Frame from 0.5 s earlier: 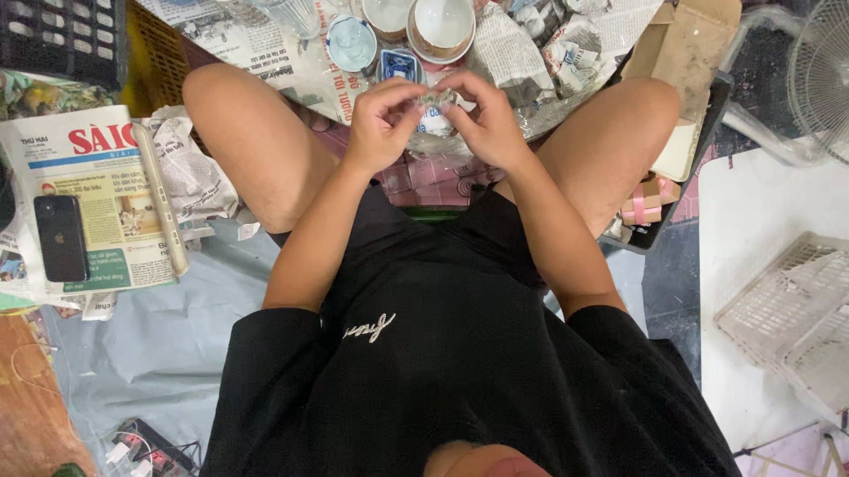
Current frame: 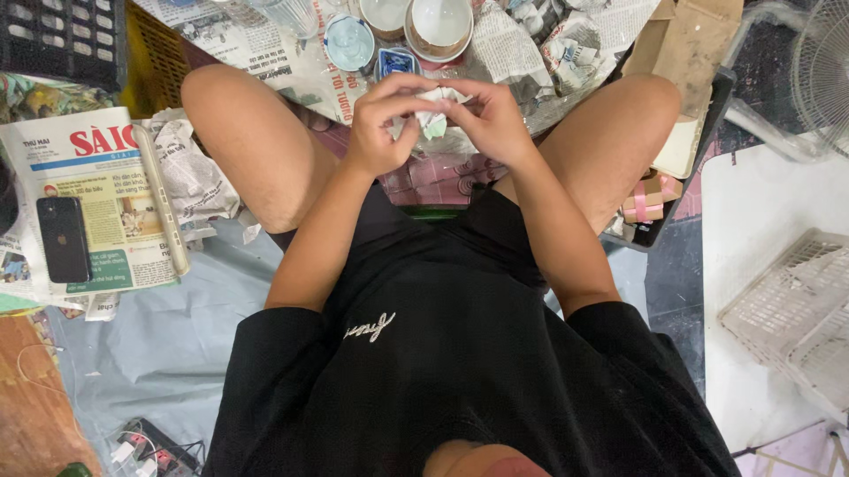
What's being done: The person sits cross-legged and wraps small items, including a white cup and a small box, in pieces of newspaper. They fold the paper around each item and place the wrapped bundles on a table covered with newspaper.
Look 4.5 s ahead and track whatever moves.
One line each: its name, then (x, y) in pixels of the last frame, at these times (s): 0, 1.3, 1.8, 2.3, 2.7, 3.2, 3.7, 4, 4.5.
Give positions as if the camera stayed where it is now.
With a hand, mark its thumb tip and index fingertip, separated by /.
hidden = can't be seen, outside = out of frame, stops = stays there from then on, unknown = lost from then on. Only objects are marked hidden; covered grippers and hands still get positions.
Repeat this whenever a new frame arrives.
small newspaper-wrapped bundle: (435, 110) (442, 109) (391, 119) outside hidden hidden hidden hidden hidden
left hand: (414, 117)/(430, 101) (434, 119)/(419, 120) (374, 121)/(365, 130) outside (315, 56)/(294, 8) (461, 124)/(478, 91) stops
right hand: (442, 105)/(434, 85) (448, 98)/(446, 95) (417, 126)/(423, 52) (365, 232)/(332, 170) (423, 177)/(404, 167) (596, 24)/outside (499, 110)/(521, 28) (499, 86)/(525, 16) (494, 82)/(532, 24)

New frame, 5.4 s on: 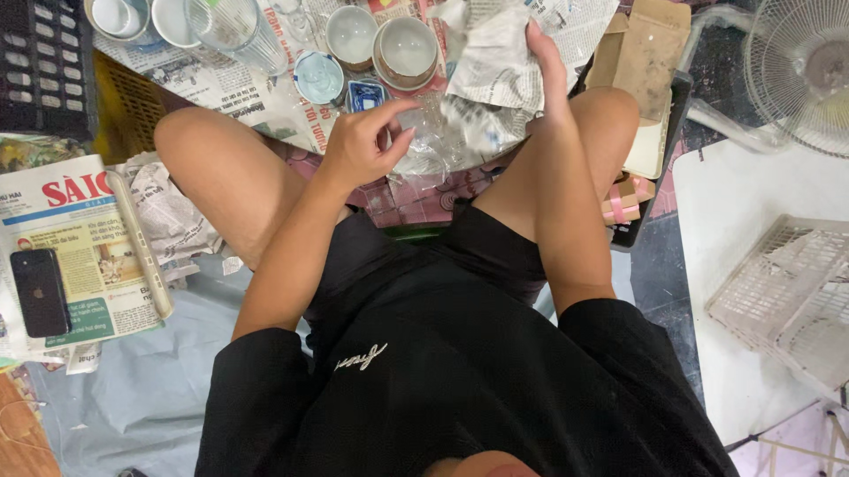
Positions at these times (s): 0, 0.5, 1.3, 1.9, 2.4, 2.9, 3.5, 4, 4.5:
crumpled newspaper sheet: (494, 73) (430, 102) (427, 92) (502, 60) (495, 60) (445, 101) (371, 130) (406, 113) (435, 108)
left hand: (410, 129)/(415, 100) (390, 131)/(383, 106) (411, 124)/(401, 117) (431, 146)/(427, 136) (422, 141)/(429, 131) (371, 107)/(357, 65) (341, 92)/(333, 82) (367, 116)/(362, 93) (388, 144)/(385, 126)
right hand: (537, 33)/(513, 25) (462, 60)/(427, 57) (468, 58)/(438, 78) (574, 28)/(557, 6) (553, 28)/(534, 1) (486, 60)/(448, 56) (406, 138)/(412, 66) (478, 48)/(470, 61) (513, 32)/(506, 40)

